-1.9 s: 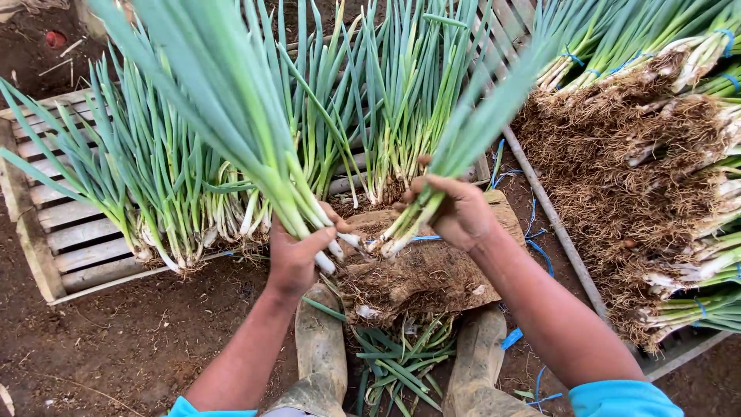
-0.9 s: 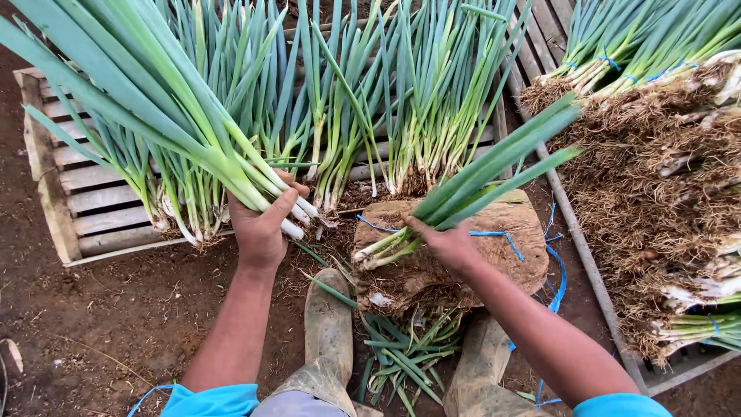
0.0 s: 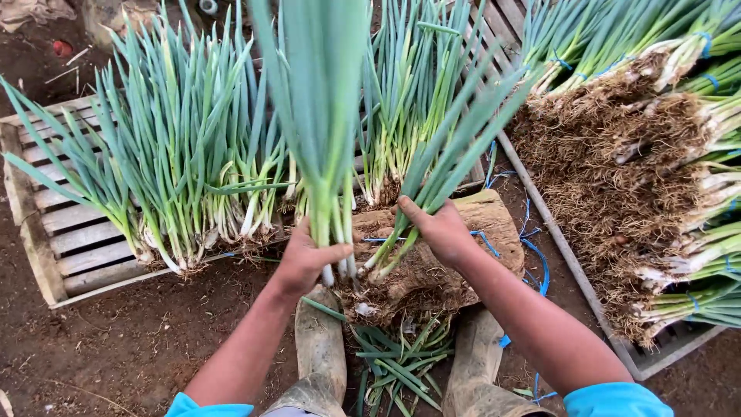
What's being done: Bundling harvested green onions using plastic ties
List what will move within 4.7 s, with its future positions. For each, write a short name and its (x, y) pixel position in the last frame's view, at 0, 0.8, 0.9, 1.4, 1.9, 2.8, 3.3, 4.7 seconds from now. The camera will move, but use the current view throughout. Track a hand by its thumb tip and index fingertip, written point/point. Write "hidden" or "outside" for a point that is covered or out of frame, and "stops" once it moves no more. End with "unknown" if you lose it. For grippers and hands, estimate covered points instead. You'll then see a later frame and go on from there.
bunch of green onions: (322, 145) (409, 153) (409, 151) (364, 140) (119, 188) (166, 188) (234, 187) (295, 162)
small bunch of green onions: (440, 180) (442, 172) (438, 170) (457, 150) (501, 159) (466, 189) (456, 194) hidden
left hand: (355, 252)/(348, 217) (384, 243)/(389, 227) (388, 240)/(389, 220) (359, 232)/(355, 205) (223, 205)/(212, 180) (239, 208)/(237, 194) (313, 211)/(299, 215) (382, 212)/(365, 186)
right hand: (398, 205)/(402, 202) (387, 203)/(402, 184) (387, 202)/(398, 185) (393, 205)/(406, 176) (434, 194)/(450, 175) (425, 223)/(427, 211) (423, 216)/(423, 217) (402, 257)/(394, 220)

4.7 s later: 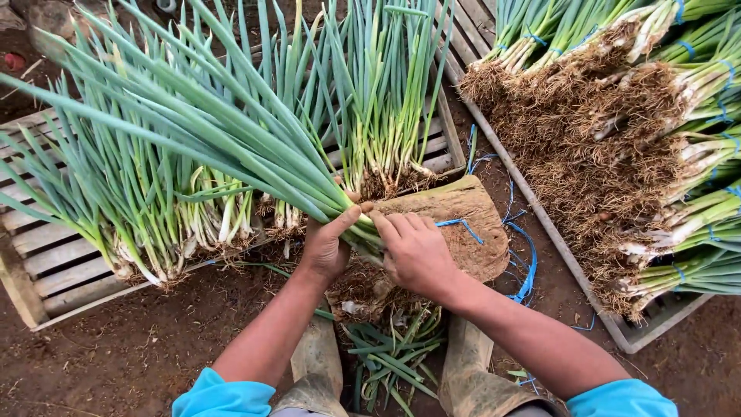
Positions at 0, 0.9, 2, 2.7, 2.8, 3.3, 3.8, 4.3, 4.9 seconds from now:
bunch of green onions: (266, 162) (235, 171) (213, 182) (174, 170) (174, 168) (173, 171) (181, 173) (186, 170) (194, 166)
few thin green onions: hidden hidden hidden hidden hidden hidden hidden (395, 106) (367, 107)
left hand: (361, 207)/(343, 181) (339, 202)/(326, 188) (313, 219)/(298, 200) (262, 205)/(248, 186) (259, 203)/(246, 185) (264, 203)/(249, 186) (268, 205)/(256, 188) (274, 204)/(263, 189) (280, 204)/(269, 189)
right hand: (386, 250)/(374, 214) (376, 236)/(356, 224) (363, 234)/(352, 228) (374, 191)/(398, 177) (378, 189)/(396, 174) (372, 164)/(386, 146) (381, 164)/(398, 150) (390, 157)/(396, 150) (368, 169)/(376, 155)

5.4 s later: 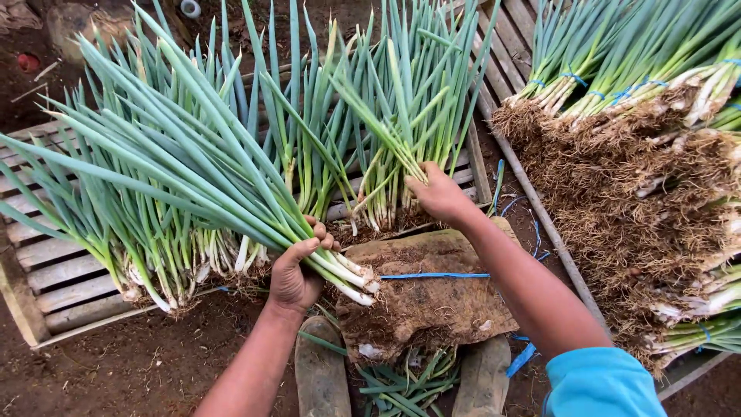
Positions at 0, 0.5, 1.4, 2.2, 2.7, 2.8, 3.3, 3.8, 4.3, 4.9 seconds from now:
bunch of green onions: (237, 191) (287, 172) (295, 166) (294, 178) (284, 191) (283, 191) (260, 196) (281, 194) (280, 202) (257, 207)
few thin green onions: (388, 133) (352, 160) (321, 176) hidden hidden hidden hidden hidden hidden hidden
left hand: (318, 245)/(310, 222) (369, 225)/(361, 199) (355, 230)/(348, 193) (357, 227)/(339, 201) (365, 242)/(354, 217) (368, 240)/(350, 220) (335, 243)/(330, 210) (363, 245)/(357, 213) (340, 249)/(339, 215) (352, 253)/(340, 229)
right hand: (405, 185)/(414, 176) (399, 223)/(384, 206) (386, 213)/(376, 187) (398, 246)/(398, 223) (382, 279)/(372, 258) (377, 289)/(371, 269) (382, 284)/(372, 256) (383, 277)/(375, 246) (382, 283)/(379, 246) (385, 291)/(364, 264)

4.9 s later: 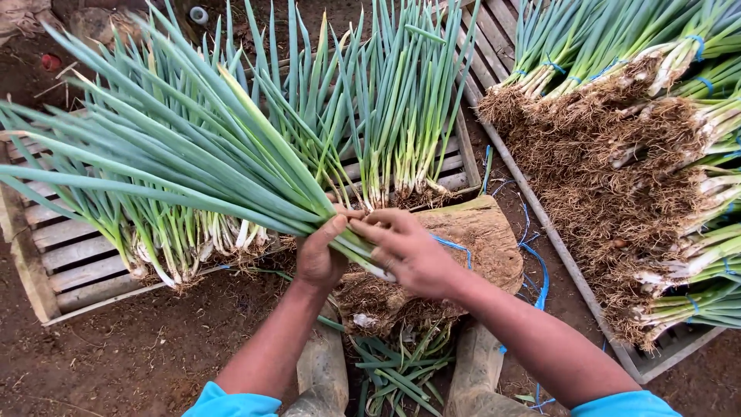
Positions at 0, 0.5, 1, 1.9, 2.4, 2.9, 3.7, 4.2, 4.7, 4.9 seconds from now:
bunch of green onions: (255, 174) (238, 174) (246, 167) (365, 175) (370, 184) (367, 185) (415, 191) stops
blue plastic tie: (449, 243) (449, 243) (449, 243) (411, 226) (419, 250) (418, 251) (384, 261) (377, 266) (386, 243) (389, 243)
left hand: (344, 220)/(333, 200) (324, 212)/(316, 188) (346, 233)/(334, 210) (399, 258)/(390, 249) (404, 265)/(392, 250) (403, 261)/(392, 249) (435, 278)/(420, 266) (440, 276)/(418, 267) (416, 276)/(397, 272) (409, 276)/(393, 270)
right hand: (373, 251)/(354, 227) (353, 266)/(349, 229) (377, 296)/(365, 246) (424, 240)/(425, 241) (423, 257)/(418, 258) (439, 253)/(435, 256) (405, 284)/(409, 281) (418, 261)/(422, 263) (417, 264)/(415, 271) (414, 268)/(415, 271)

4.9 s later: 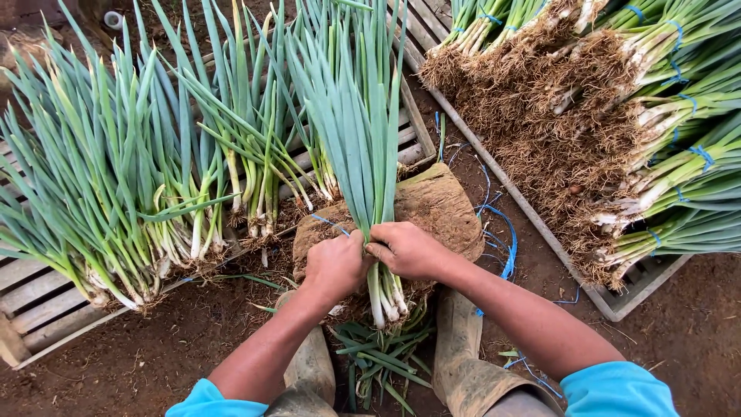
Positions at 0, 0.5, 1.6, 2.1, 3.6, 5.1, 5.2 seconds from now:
bunch of green onions: (365, 174) (360, 170) (359, 165) (358, 168) (365, 172) (391, 171) (400, 171)
blue plastic tie: (333, 226) (350, 219) (386, 258) (380, 266) (370, 241) (387, 272) (386, 266)
left hand: (371, 255)/(355, 251) (366, 250)/(361, 247) (370, 243)/(366, 243) (371, 244)/(372, 243) (359, 239)/(355, 244) (380, 263)/(368, 269) (377, 258)/(367, 266)
right hand: (371, 246)/(374, 249) (368, 256)/(372, 251) (374, 213)/(377, 220) (378, 219)/(378, 231) (390, 249)/(396, 249) (382, 216)/(381, 216) (383, 217)/(381, 214)

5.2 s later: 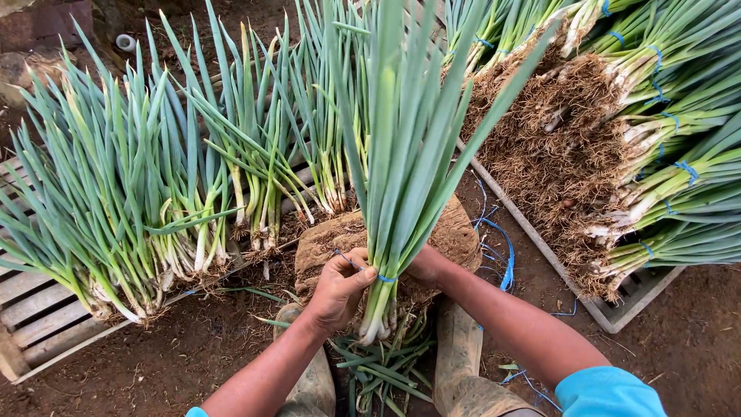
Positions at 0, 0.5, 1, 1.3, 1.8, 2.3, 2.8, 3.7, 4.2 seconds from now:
bunch of green onions: (399, 185) (389, 193) (362, 183) (364, 181) (381, 191) (389, 191) (392, 191) (394, 198) (387, 204)
blue plastic tie: (387, 278) (377, 263) (375, 254) (373, 255) (383, 244) (390, 248) (386, 247) (385, 248) (379, 259)
left hand: (378, 270)/(369, 278) (374, 255)/(369, 261) (377, 256)/(375, 257) (383, 258)/(380, 253) (357, 245)/(359, 243) (358, 250)/(361, 248) (361, 245)/(363, 248) (356, 235)/(360, 241) (367, 248)/(366, 253)
right hand: (384, 230)/(381, 227) (401, 244)/(399, 230) (376, 262)/(382, 242) (380, 256)/(383, 245) (400, 247)/(404, 246) (408, 252)/(405, 246) (414, 250)/(415, 247) (406, 253)/(407, 258) (396, 255)/(400, 262)

